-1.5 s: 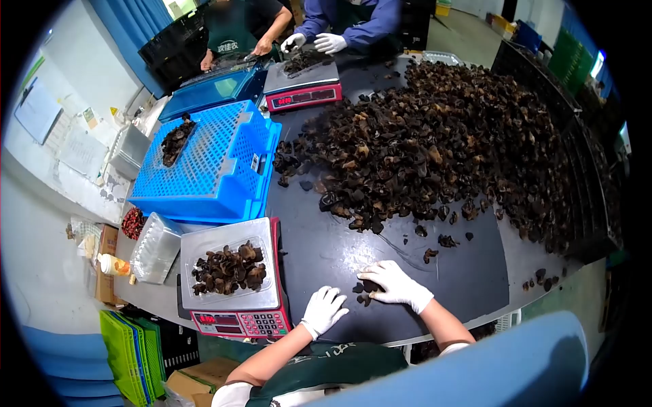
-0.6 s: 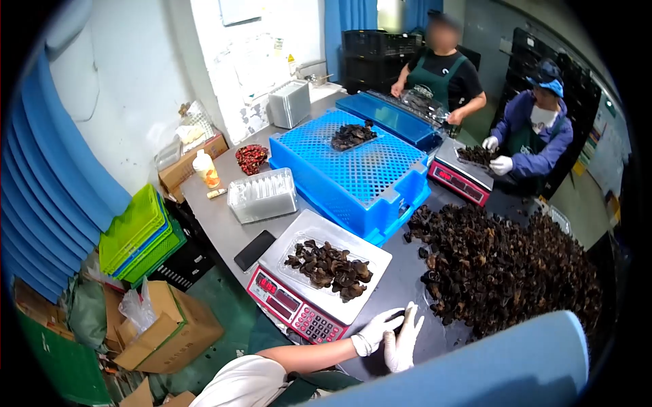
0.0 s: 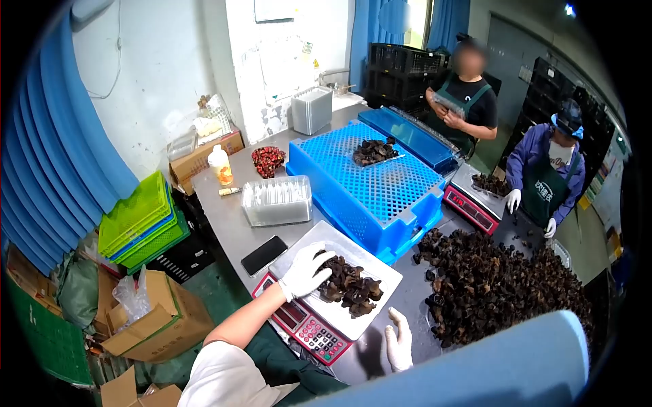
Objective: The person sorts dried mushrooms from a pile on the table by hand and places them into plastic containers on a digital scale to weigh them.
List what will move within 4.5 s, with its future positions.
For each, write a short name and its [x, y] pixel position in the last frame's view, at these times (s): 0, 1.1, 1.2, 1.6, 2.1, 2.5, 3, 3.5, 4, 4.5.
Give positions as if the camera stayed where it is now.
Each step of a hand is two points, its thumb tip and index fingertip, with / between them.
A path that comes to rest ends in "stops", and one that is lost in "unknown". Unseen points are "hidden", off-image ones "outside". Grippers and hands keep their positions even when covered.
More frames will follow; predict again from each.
clear plastic tray: [344, 284] [338, 284] [340, 285] [342, 285] [351, 253] [367, 201] [395, 174] stops
clear plastic tray: [276, 196] [276, 196] [276, 196] [276, 196] [276, 196] [276, 196] [276, 196] [279, 196] [285, 203] [332, 277]
left hand: [327, 271]/[332, 255] [298, 269]/[302, 259] [286, 266]/[291, 255] [281, 260]/[284, 252] [308, 250]/[311, 242] [331, 207]/[332, 201] [295, 199]/[295, 199] [280, 204]/[279, 203] [289, 208]/[289, 206] [322, 311]/[326, 311]
right hand: [387, 330]/[391, 311] [374, 294]/[374, 289] [401, 296]/[402, 292] [407, 317]/[409, 306] [396, 272]/[401, 259] [407, 230]/[411, 223] [427, 317]/[427, 311] [420, 355]/[419, 350] [406, 361]/[411, 353] [423, 312]/[423, 302]

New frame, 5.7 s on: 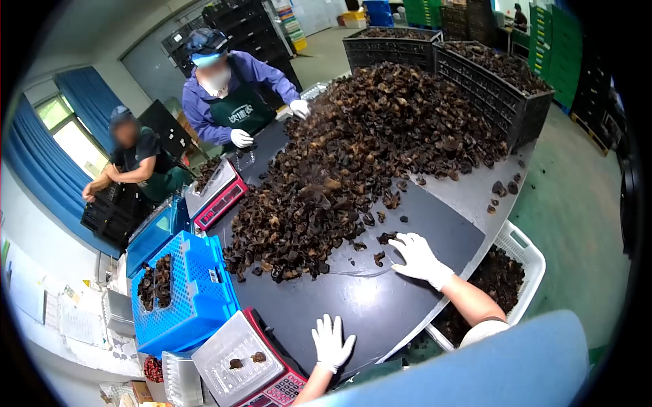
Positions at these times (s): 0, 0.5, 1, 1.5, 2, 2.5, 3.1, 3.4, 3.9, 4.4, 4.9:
left hand: [354, 337]/[337, 318] [371, 352]/[375, 335] [317, 300]/[304, 291] [306, 286]/[298, 279] [317, 317]/[307, 309] [326, 336]/[310, 323] [330, 345]/[305, 332] [329, 347]/[306, 336] [323, 343]/[301, 333] [313, 323]/[305, 317] [299, 328]/[293, 324]
right hand: [395, 268]/[393, 242] [329, 253]/[325, 245] [307, 223]/[320, 214] [315, 295]/[309, 282] [333, 274]/[334, 252] [339, 297]/[331, 277] [319, 293]/[312, 288] [313, 276]/[309, 273] [365, 243]/[361, 238] [312, 313]/[310, 310] [330, 296]/[330, 293]

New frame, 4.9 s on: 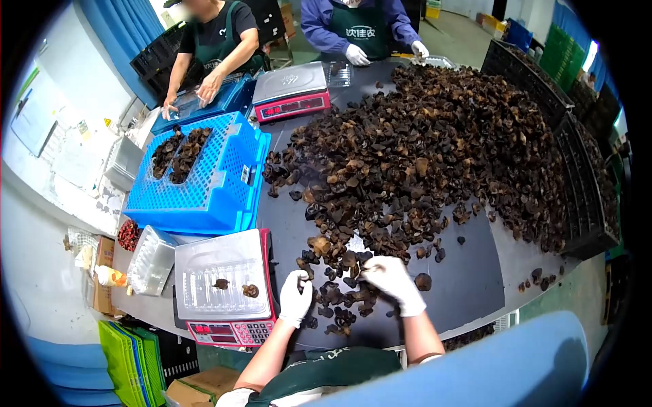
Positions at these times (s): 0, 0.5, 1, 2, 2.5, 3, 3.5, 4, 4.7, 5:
handful of dried mushrooms: [341, 295] [355, 289] [337, 297] [347, 301] [348, 304] stops
left hand: [309, 282]/[306, 275] [341, 290]/[343, 272] [313, 318]/[304, 295] [321, 283]/[322, 272] [309, 284]/[299, 269] [308, 277]/[296, 262] [311, 276]/[303, 260] [309, 288]/[310, 274] [377, 332]/[387, 314] [348, 296]/[343, 275]
right hand: [366, 275]/[366, 271] [386, 274]/[394, 257] [408, 301]/[413, 285] [372, 292]/[370, 284] [386, 260]/[382, 255] [384, 289]/[381, 286] [474, 310]/[448, 316] [342, 348]/[337, 342] [453, 299]/[453, 290] [379, 330]/[380, 310]

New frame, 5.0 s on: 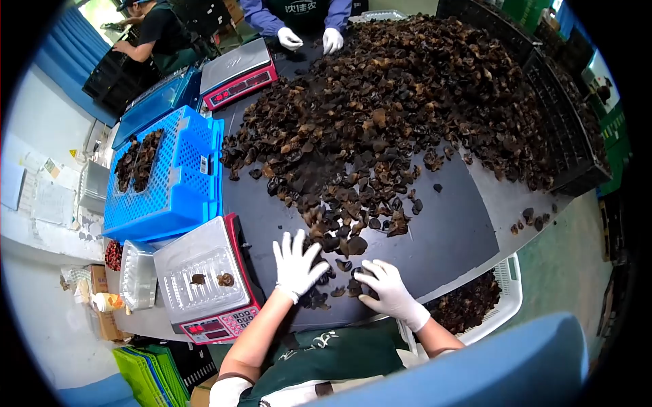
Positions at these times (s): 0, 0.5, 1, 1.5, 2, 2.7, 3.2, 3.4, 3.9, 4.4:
clear plastic tray: [200, 280] [200, 280] [200, 280] [200, 280] [200, 280] [201, 284] [198, 287] [202, 285] [195, 292] [198, 292]
handful of dried mushrooms: [328, 279] [307, 278] [308, 267] [269, 270] [184, 284] [197, 281] [187, 288] [193, 286] [192, 291] [200, 289]
left hand: [325, 266]/[316, 245] [306, 304]/[279, 279] [321, 281]/[283, 247] [278, 267]/[264, 256] [192, 288]/[173, 272] [207, 300]/[182, 270] [235, 290]/[223, 272] [242, 285]/[240, 275] [176, 295]/[170, 284] [160, 305]/[151, 292]
right hand: [364, 297]/[359, 276] [333, 305]/[323, 279] [323, 306]/[324, 265] [276, 283]/[267, 257] [202, 293]/[182, 274] [264, 272]/[258, 264] [293, 246]/[290, 241] [290, 231]/[289, 228] [191, 282]/[185, 266] [229, 247]/[219, 238]

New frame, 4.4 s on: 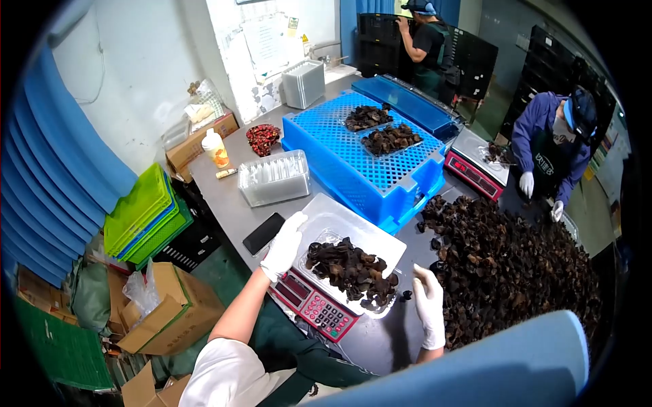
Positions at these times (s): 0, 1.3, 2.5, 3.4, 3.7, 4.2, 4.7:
clear plastic tray: [348, 272] [359, 271] [399, 144] [449, 119] stops
clear plastic tray: [273, 175] [273, 175] [273, 175] [273, 175] [270, 177] [309, 215] [342, 261]
handful of dried mushrooms: [347, 270] [358, 269] [396, 143] [434, 109] stops
handful of dried mushrooms: hidden hidden hidden [452, 325] [451, 324] [442, 321] [443, 339]
left hand: [299, 235]/[304, 218] [314, 249]/[316, 245] [372, 153]/[370, 152] [267, 179]/[267, 176] [268, 177]/[266, 177] [290, 220]/[290, 212] [369, 322]/[383, 314]
right hand: [415, 282]/[415, 269] [387, 306]/[401, 285] [441, 264]/[436, 257] [418, 341]/[418, 333] [468, 317]/[471, 312] [424, 317]/[438, 304] [459, 334]/[476, 327]

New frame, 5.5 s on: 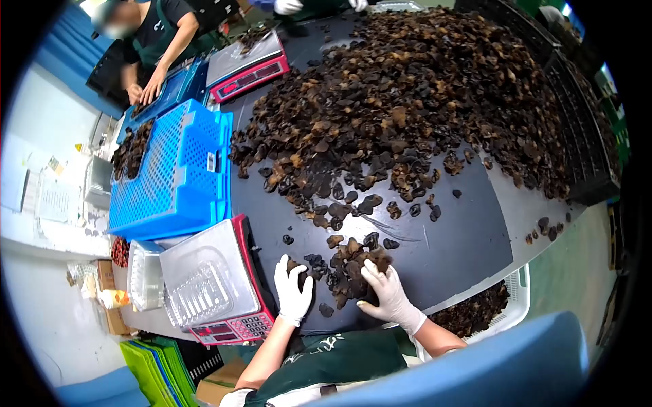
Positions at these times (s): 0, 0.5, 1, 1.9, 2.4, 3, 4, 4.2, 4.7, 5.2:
handful of dried mushrooms: [351, 270] [341, 276] [340, 277] [360, 277] [361, 282] [349, 278] [343, 273] stops
left hand: [309, 279]/[302, 268] [314, 279]/[308, 267] [306, 278]/[300, 267] [333, 244]/[331, 237] [402, 254]/[410, 228] [311, 255]/[309, 242] [315, 220]/[305, 201] [309, 219]/[301, 204] [308, 232]/[304, 231] [305, 235]/[300, 235]
right hand: [361, 301]/[363, 267] [348, 255]/[336, 240] [343, 248]/[346, 239] [374, 268]/[372, 254] [461, 237]/[449, 257] [354, 265]/[351, 256] [351, 220]/[344, 215] [353, 214]/[347, 207] [343, 221]/[342, 216] [326, 232]/[323, 229]

